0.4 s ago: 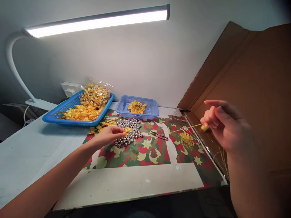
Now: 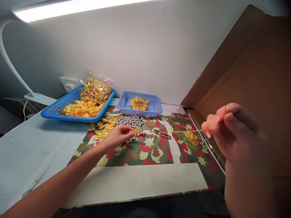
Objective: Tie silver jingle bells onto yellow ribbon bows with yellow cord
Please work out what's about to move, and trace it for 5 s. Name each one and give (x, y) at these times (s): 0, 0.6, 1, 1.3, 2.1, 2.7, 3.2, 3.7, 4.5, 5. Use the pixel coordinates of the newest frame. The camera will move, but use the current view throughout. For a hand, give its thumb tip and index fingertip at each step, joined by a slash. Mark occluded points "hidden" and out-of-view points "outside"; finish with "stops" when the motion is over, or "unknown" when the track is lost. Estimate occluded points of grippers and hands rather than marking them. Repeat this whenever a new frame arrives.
yellow ribbon bow: (137, 131) (144, 136) (143, 139) (144, 139) (145, 140) stops
yellow cord with needle: (186, 131) (152, 150) (151, 152) (152, 157) (150, 156) hidden hidden hidden hidden hidden
left hand: (138, 134)/(135, 135) (146, 139)/(144, 134) (145, 142)/(142, 140) (144, 140)/(140, 145) (142, 142)/(140, 146) (141, 142)/(139, 147) (140, 142)/(138, 147) (140, 144)/(141, 147) stops
right hand: (227, 114)/(221, 123) (148, 133)/(148, 140) (147, 135)/(146, 142) (148, 141)/(151, 150) (147, 144)/(151, 151) (146, 145)/(151, 152) (146, 146)/(151, 152) stops

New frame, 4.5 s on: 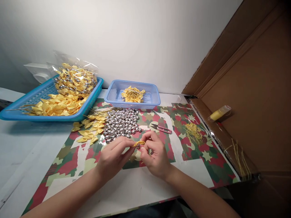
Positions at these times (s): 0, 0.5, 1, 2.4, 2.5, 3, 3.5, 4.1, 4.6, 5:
silver jingle bell: (139, 148) (138, 147) (138, 147) (137, 147) (137, 148) (137, 148) (138, 148) (134, 155) (134, 154) (133, 151)
yellow ribbon bow: (139, 144) (139, 144) (138, 143) (137, 144) (137, 144) (136, 145) (138, 144) (142, 138) (136, 137) (135, 134)
yellow cord with needle: hidden hidden hidden hidden hidden hidden hidden (148, 133) (140, 126) (137, 121)
left hand: (133, 146)/(136, 150) (133, 148)/(136, 151) (133, 146)/(135, 146) (131, 147)/(133, 147) (131, 148)/(134, 146) (135, 146)/(134, 150) (135, 145)/(137, 149) (136, 138)/(137, 143) (134, 139)/(142, 139) (131, 135)/(140, 136)
right hand: (143, 149)/(149, 157) (142, 150)/(147, 158) (143, 149)/(145, 156) (133, 161)/(141, 143) (133, 160)/(140, 144) (138, 149)/(141, 151) (138, 139)/(137, 143) (154, 119)/(153, 121) (141, 111)/(143, 112) (140, 104)/(142, 104)

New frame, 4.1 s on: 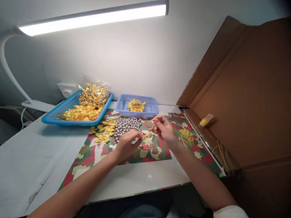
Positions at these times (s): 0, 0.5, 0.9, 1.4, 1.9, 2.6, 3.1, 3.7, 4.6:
silver jingle bell: (141, 146) (141, 147) (140, 145) hidden hidden hidden hidden (135, 143) (134, 147)
yellow ribbon bow: (146, 137) (142, 136) (141, 134) (138, 131) (143, 127) (144, 127) (142, 130) (142, 130) (144, 129)
yellow cord with needle: (151, 129) (145, 126) (143, 123) (142, 121) (146, 119) (145, 119) (142, 122) (146, 122) (147, 125)
left hand: (141, 137)/(143, 140) (140, 137)/(146, 137) (138, 135)/(144, 135) (138, 132)/(141, 132) (143, 137)/(140, 133) (143, 132)/(143, 130) (141, 131)/(142, 135) (138, 130)/(136, 138) (137, 137)/(128, 145)
right hand: (155, 119)/(155, 122) (146, 116)/(148, 116) (145, 112)/(147, 111) (145, 109)/(146, 109) (149, 108)/(150, 107) (147, 107)/(149, 107) (144, 108)/(146, 108) (150, 110)/(152, 110) (150, 111)/(150, 111)

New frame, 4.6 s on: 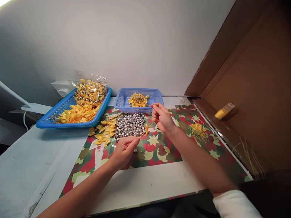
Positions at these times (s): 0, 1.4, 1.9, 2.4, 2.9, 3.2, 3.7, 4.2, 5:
silver jingle bell: (135, 151) (134, 147) (133, 148) (133, 149) (133, 150) (133, 150) (134, 141) (141, 140) hidden
yellow ribbon bow: (147, 129) (146, 130) (152, 128) (144, 130) (147, 127) (147, 129) (138, 134) (147, 130) (157, 126)
yellow cord with needle: (150, 123) (150, 122) (148, 138) (148, 122) (152, 121) (152, 122) (150, 125) (159, 121) (163, 107)
left hand: (139, 138)/(129, 149) (137, 136)/(131, 148) (147, 145)/(146, 146) (141, 132)/(132, 144) (134, 131)/(137, 136) (140, 132)/(133, 141) (132, 132)/(124, 144) (139, 134)/(132, 145) (158, 128)/(160, 134)
right hand: (153, 106)/(153, 107) (152, 105)/(152, 107) (152, 103)/(152, 105) (150, 105)/(151, 108) (153, 104)/(154, 107) (153, 105)/(153, 107) (153, 105)/(155, 108) (169, 93)/(169, 95) (169, 66)/(169, 65)

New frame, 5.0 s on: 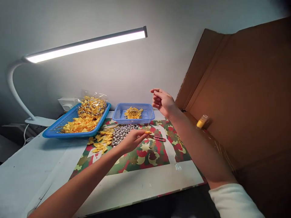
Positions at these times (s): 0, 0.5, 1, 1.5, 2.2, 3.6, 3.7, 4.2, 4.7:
yellow ribbon bow: (148, 133) (142, 142) (139, 146) (139, 150) (139, 155) (140, 145) stops
yellow cord with needle: (151, 117) (166, 104) (173, 109) (171, 109) (177, 100) (146, 154) (146, 154) hidden hidden
left hand: (148, 134)/(150, 140) (143, 143)/(136, 150) (139, 145)/(139, 151) (141, 146)/(142, 149) (141, 155)/(141, 161) (139, 148)/(135, 143) (138, 148)/(134, 143) (137, 146)/(139, 150) (139, 147)/(139, 149)
right hand: (153, 92)/(153, 91) (176, 76)/(176, 76) (178, 88)/(180, 90) (176, 87)/(178, 89) (182, 77)/(184, 80) (141, 146)/(151, 146) (141, 145)/(152, 146) (141, 147)/(150, 149) (141, 150)/(152, 150)

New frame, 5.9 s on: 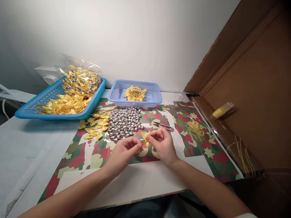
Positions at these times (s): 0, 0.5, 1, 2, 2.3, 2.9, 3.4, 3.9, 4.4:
silver jingle bell: (142, 140) (142, 141) (143, 140) (131, 144) (131, 157) (132, 159) (133, 160) (140, 140) (140, 144)
yellow ribbon bow: (145, 139) (145, 140) (145, 139) (135, 142) (136, 158) (141, 160) (135, 154) (137, 141) (140, 140)
yellow cord with needle: (154, 150) (154, 150) (154, 150) (158, 137) (178, 121) (164, 120) (144, 137) (148, 148) (149, 149)
left hand: (145, 143)/(142, 148) (144, 143)/(143, 148) (145, 146)/(143, 149) (140, 144)/(134, 144) (135, 159)/(135, 164) (137, 166)/(145, 158) (131, 158)/(134, 163) (136, 140)/(134, 138) (139, 143)/(134, 146)
right hand: (146, 135)/(159, 138) (145, 136)/(158, 138) (146, 135)/(160, 137) (176, 107)/(182, 117) (203, 83)/(208, 92) (177, 77)/(181, 79) (150, 117)/(162, 124) (141, 136)/(154, 139) (143, 135)/(155, 138)

